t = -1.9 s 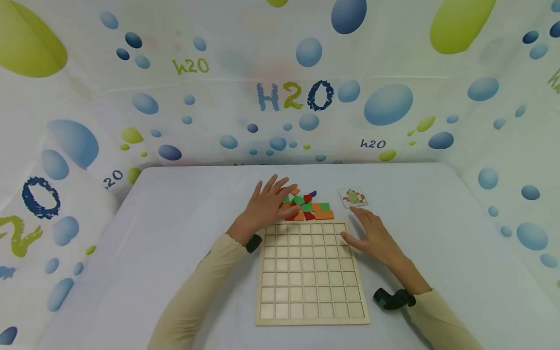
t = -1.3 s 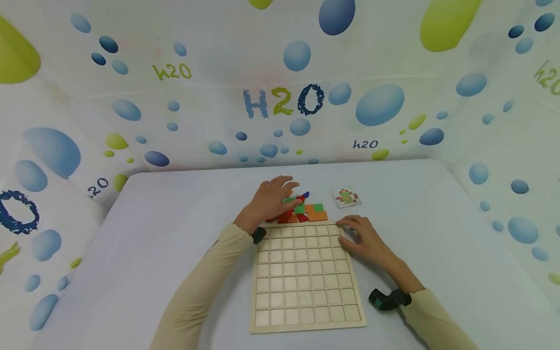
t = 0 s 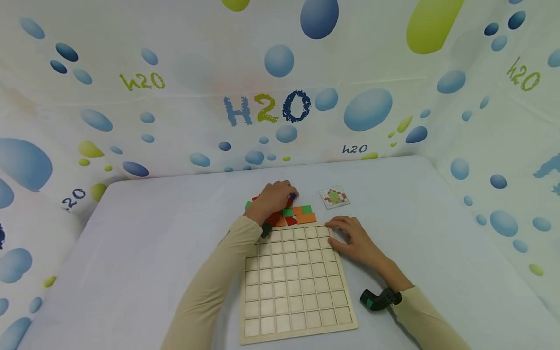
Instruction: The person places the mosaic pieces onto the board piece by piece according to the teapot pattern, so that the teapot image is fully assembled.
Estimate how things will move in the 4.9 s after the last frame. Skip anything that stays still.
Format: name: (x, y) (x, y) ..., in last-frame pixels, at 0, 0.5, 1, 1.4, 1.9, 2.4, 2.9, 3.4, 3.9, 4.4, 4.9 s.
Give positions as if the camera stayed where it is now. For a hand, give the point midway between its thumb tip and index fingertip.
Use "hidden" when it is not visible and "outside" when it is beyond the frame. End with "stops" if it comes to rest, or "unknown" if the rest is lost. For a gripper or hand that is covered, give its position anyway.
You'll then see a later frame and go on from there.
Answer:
blue semicircle mosaic piece: (291, 196) (287, 197) (286, 196) (287, 196) (287, 198) (284, 204) (284, 211) (284, 219) (285, 227) (286, 233) (288, 236)
left hand: (288, 196) (280, 198) (281, 199) (282, 199) (282, 201) (280, 210) (278, 217) (278, 223) (278, 232) (280, 236) (279, 238)

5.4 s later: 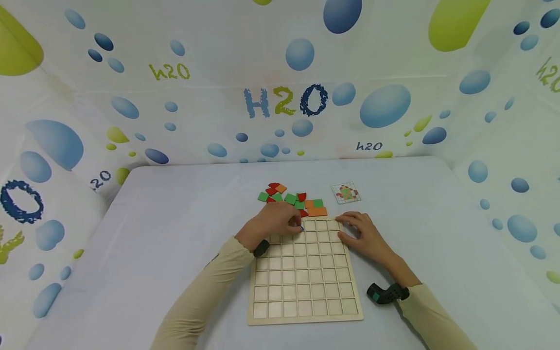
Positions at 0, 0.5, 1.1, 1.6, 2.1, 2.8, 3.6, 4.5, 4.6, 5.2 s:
orange square mosaic piece: (294, 215) (294, 215) (294, 215) (294, 215) (294, 215) (293, 215) (297, 226) (299, 238) stops
left hand: (292, 229) (288, 220) (285, 214) (285, 214) (286, 213) (286, 215) (290, 224) (290, 238) stops

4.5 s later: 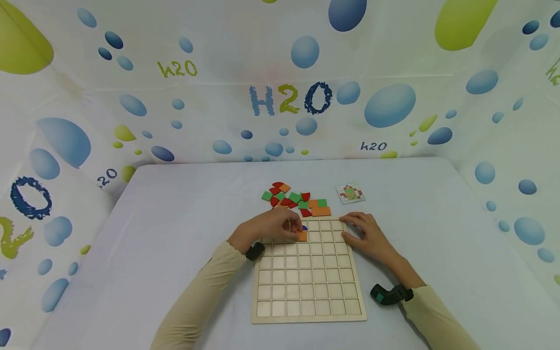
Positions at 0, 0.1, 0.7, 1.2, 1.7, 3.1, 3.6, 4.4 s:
red quarter-circle mosaic piece: hidden hidden hidden hidden hidden (284, 212) (282, 213) (284, 223)
left hand: (293, 236) (293, 236) (294, 237) (293, 228) (285, 216) (278, 216) (275, 216) (275, 225)

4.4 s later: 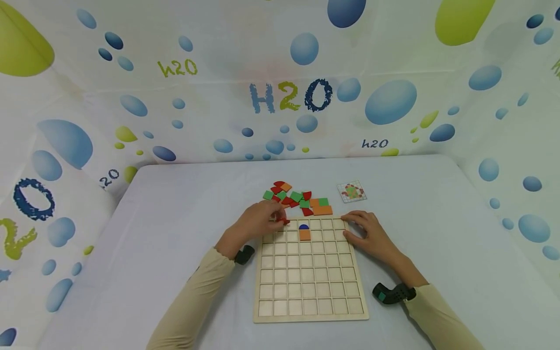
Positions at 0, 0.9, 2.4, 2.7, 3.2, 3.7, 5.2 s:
red quarter-circle mosaic piece: (285, 222) (289, 235) (294, 238) stops
left hand: (277, 223) (282, 234) (293, 230) (294, 225) (299, 217) (302, 214) (295, 213)

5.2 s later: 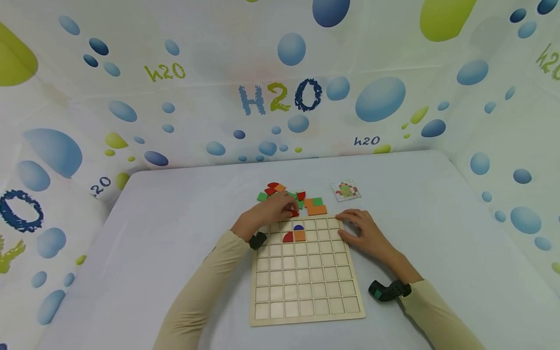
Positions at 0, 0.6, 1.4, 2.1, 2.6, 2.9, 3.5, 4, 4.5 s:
red quarter-circle mosaic piece: (295, 213) (303, 216) (309, 227) (312, 237) stops
left hand: (289, 213) (297, 215) (302, 226) (305, 234) (304, 237) (303, 232) (295, 214) (291, 206) (288, 201)

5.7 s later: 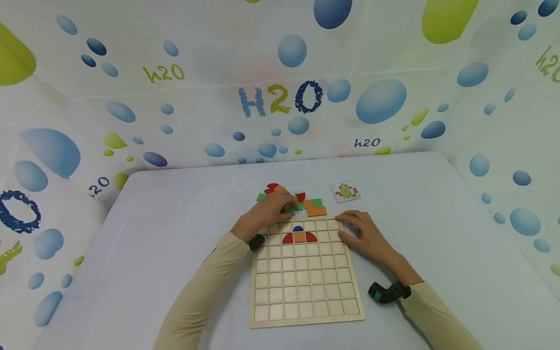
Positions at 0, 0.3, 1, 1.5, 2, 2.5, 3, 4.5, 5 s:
green square mosaic piece: (290, 208) (292, 212) (300, 225) (309, 237) (312, 246) stops
left hand: (289, 212) (292, 216) (299, 230) (307, 242) (309, 251) (308, 252) (309, 249) (293, 212) (293, 210)

